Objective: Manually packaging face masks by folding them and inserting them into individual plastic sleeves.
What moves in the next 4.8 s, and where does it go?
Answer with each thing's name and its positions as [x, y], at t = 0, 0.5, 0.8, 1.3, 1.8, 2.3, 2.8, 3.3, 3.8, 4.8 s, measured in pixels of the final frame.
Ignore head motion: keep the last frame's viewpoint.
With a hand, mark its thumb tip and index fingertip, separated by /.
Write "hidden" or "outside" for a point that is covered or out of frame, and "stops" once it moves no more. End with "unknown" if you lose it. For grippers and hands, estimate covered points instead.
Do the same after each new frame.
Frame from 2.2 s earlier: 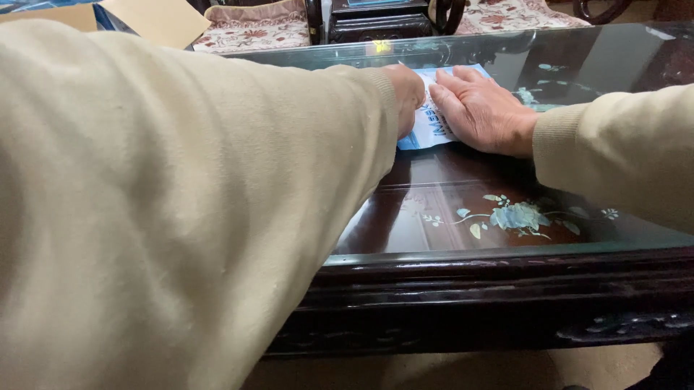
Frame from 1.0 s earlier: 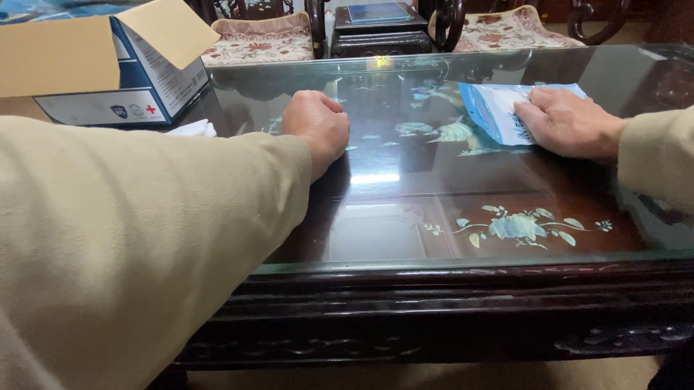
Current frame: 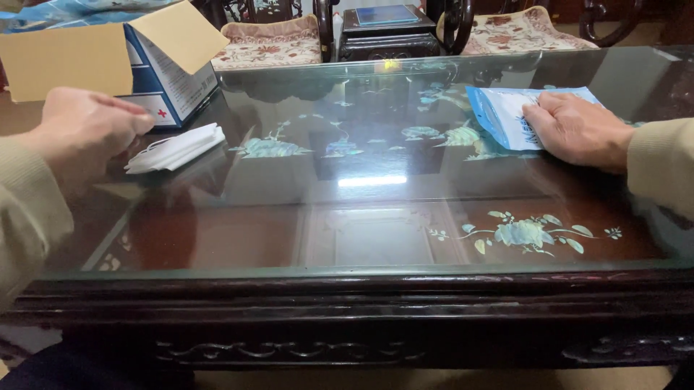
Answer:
blue and white plastic mask pouch: [531, 117] [532, 118] [532, 118] [533, 118] [530, 118] [494, 150] stops
white folded face mask: [179, 145] [183, 147] [184, 148] [179, 56] [380, 97] [379, 92] [389, 110] [385, 91] [393, 106] [394, 120]
left hand: [161, 123]/[151, 119] [178, 153]/[137, 159] [179, 156]/[148, 154] [151, 62]/[137, 57] [345, 110]/[349, 110] [346, 108]/[351, 110] [377, 111]/[385, 122] [379, 123]/[388, 129] [378, 115]/[385, 110] [382, 115]/[381, 116]
right hand: [523, 102]/[541, 134] [523, 104]/[538, 133] [523, 104]/[538, 133] [522, 103]/[540, 135] [520, 105]/[543, 133] [460, 40]/[466, 65] [401, 108]/[399, 117] [403, 115]/[400, 120] [408, 112]/[392, 116] [470, 85]/[476, 75]

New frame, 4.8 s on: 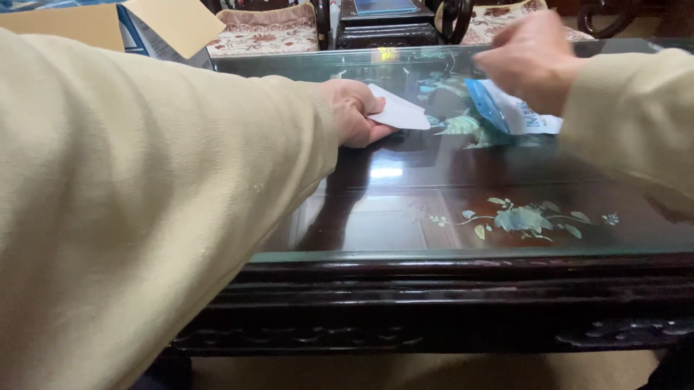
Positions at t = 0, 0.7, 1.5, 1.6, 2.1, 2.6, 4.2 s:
blue and white plastic mask pouch: [518, 112] [499, 97] [422, 117] [426, 113] [432, 114] [439, 114] [441, 114]
left hand: [383, 105]/[382, 106] [381, 104]/[379, 101] [376, 100]/[379, 102] [381, 98]/[385, 101] [394, 87]/[406, 97] [393, 80]/[401, 96] [366, 107]/[368, 116]
right hand: [473, 75]/[480, 65] [505, 90]/[505, 105] [413, 82]/[426, 106] [424, 83]/[441, 116] [434, 85]/[447, 120] [438, 85]/[451, 119] [434, 92]/[448, 115]

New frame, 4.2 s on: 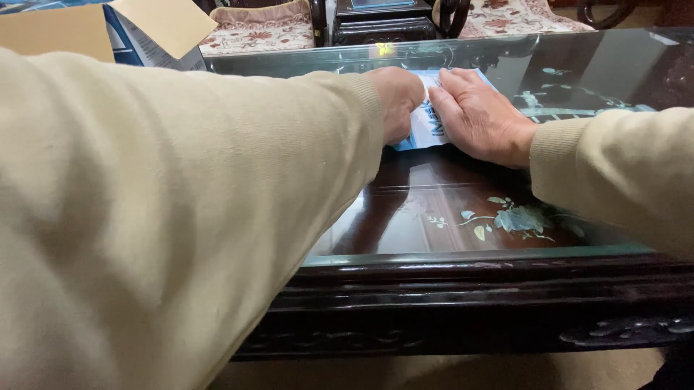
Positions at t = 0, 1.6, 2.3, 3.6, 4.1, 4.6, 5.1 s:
blue and white plastic mask pouch: [440, 108] [434, 110] [516, 92] [525, 94] [524, 95] [502, 120] [502, 120]
white folded face mask: hidden hidden [194, 117] [173, 136] [152, 97] [273, 91] [386, 85]
left hand: [364, 103]/[366, 112] [384, 115]/[379, 109] [358, 110]/[361, 112] [165, 153]/[135, 157] [144, 109]/[125, 106] unknown
right hand: [433, 86]/[448, 110] [414, 106]/[432, 118] [506, 87]/[523, 108] [511, 88]/[524, 108] [511, 87]/[528, 111] unknown

